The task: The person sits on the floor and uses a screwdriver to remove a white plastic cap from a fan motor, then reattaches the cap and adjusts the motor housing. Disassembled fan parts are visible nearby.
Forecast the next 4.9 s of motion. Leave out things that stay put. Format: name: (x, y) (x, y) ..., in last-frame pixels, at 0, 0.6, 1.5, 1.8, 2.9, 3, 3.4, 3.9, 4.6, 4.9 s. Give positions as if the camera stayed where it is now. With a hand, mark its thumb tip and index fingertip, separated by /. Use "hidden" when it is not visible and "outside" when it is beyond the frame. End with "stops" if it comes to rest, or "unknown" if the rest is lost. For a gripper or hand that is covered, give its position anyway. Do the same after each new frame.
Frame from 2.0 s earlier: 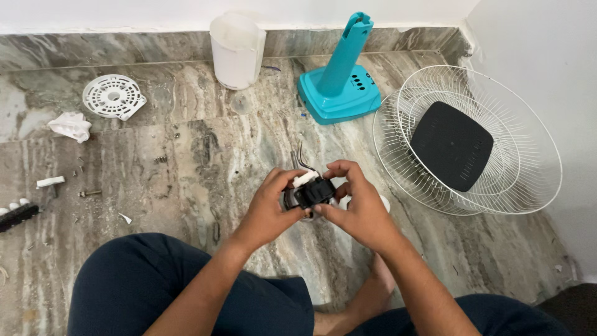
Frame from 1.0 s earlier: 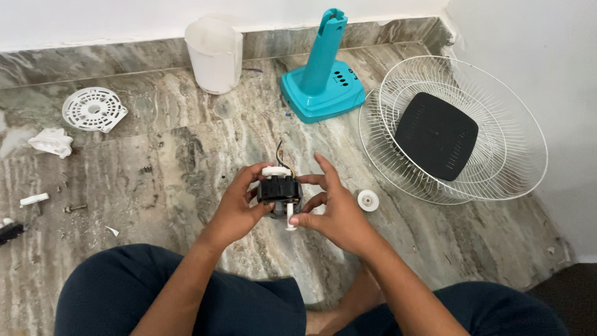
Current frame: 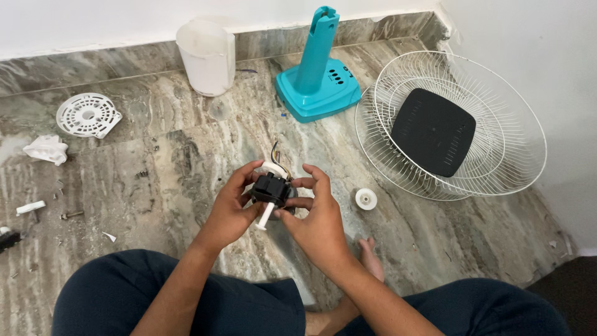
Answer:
black fan motor with white gear and knob: (271, 191) (274, 193) (289, 191) (287, 191) (278, 194) (296, 178) (308, 180) (329, 187) (287, 195) (295, 202)
small metal screw: hidden hidden hidden hidden hidden hidden hidden (160, 149) (271, 124) (291, 180)
left hand: (267, 206)/(263, 164) (269, 209)/(266, 164) (281, 204)/(277, 182) (282, 201)/(278, 180) (279, 196)/(276, 175) (277, 193)/(278, 183) (296, 195)/(295, 179) (314, 196)/(321, 183) (280, 204)/(280, 181) (288, 210)/(291, 183)
right hand: (277, 214)/(304, 166) (289, 206)/(298, 163) (307, 204)/(307, 151) (301, 206)/(303, 149) (193, 136)/(198, 131) (180, 139)/(185, 135) (166, 143)/(162, 138) (163, 151)/(164, 146) (276, 129)/(275, 124) (300, 181)/(297, 174)

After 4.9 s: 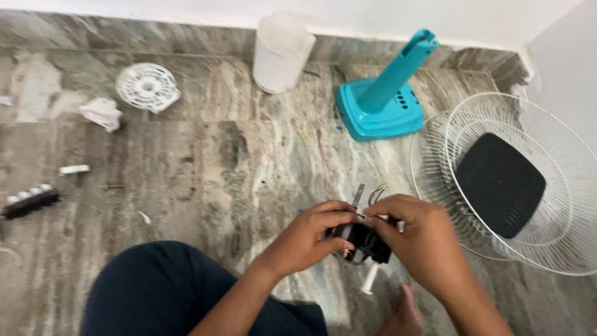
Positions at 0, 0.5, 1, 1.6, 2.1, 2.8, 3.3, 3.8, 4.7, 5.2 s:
black fan motor with white gear and knob: (362, 241) (350, 232) (358, 234) (350, 236) (352, 238) (353, 233) (350, 232) (347, 204) (349, 209) (362, 204)
small metal screw: (362, 216) hidden hidden hidden hidden (381, 195) hidden hidden hidden hidden
left hand: (353, 248)/(360, 218) (347, 240)/(355, 212) (348, 237)/(355, 217) (341, 230)/(353, 210) (340, 235)/(352, 213) (338, 234)/(350, 211) (336, 227)/(347, 207) (339, 211)/(328, 190) (350, 242)/(345, 216) (343, 234)/(336, 221)
right hand: (373, 220)/(371, 211) (357, 234)/(352, 206) (389, 204)/(389, 183) (374, 222)/(371, 222) (373, 222)/(367, 222) (384, 202)/(384, 195) (386, 201)/(379, 186) (371, 223)/(360, 194) (372, 208)/(361, 206) (387, 205)/(378, 208)

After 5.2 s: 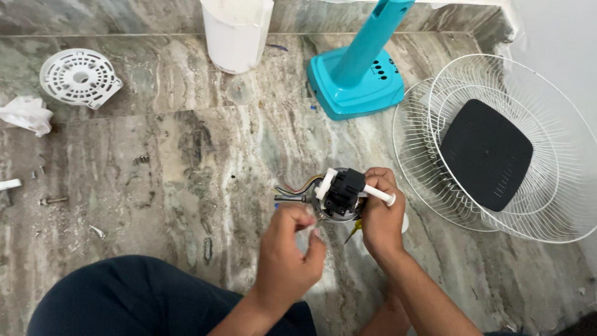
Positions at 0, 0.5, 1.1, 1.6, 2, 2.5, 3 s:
black fan motor with white gear and knob: (340, 193) (339, 205) (336, 207) (331, 216) (329, 219) (325, 218) (323, 218)
left hand: (317, 231)/(308, 219) (329, 230)/(349, 184) (311, 232)/(340, 173) (328, 254)/(343, 188) (321, 254)/(343, 191) (324, 252)/(340, 191) (322, 249)/(333, 187)
right hand: (368, 191)/(357, 196) (360, 191)/(352, 198) (361, 189)/(357, 193) (352, 193)/(346, 197) (350, 195)/(343, 192) (344, 185)/(342, 179) (399, 175)/(403, 169)

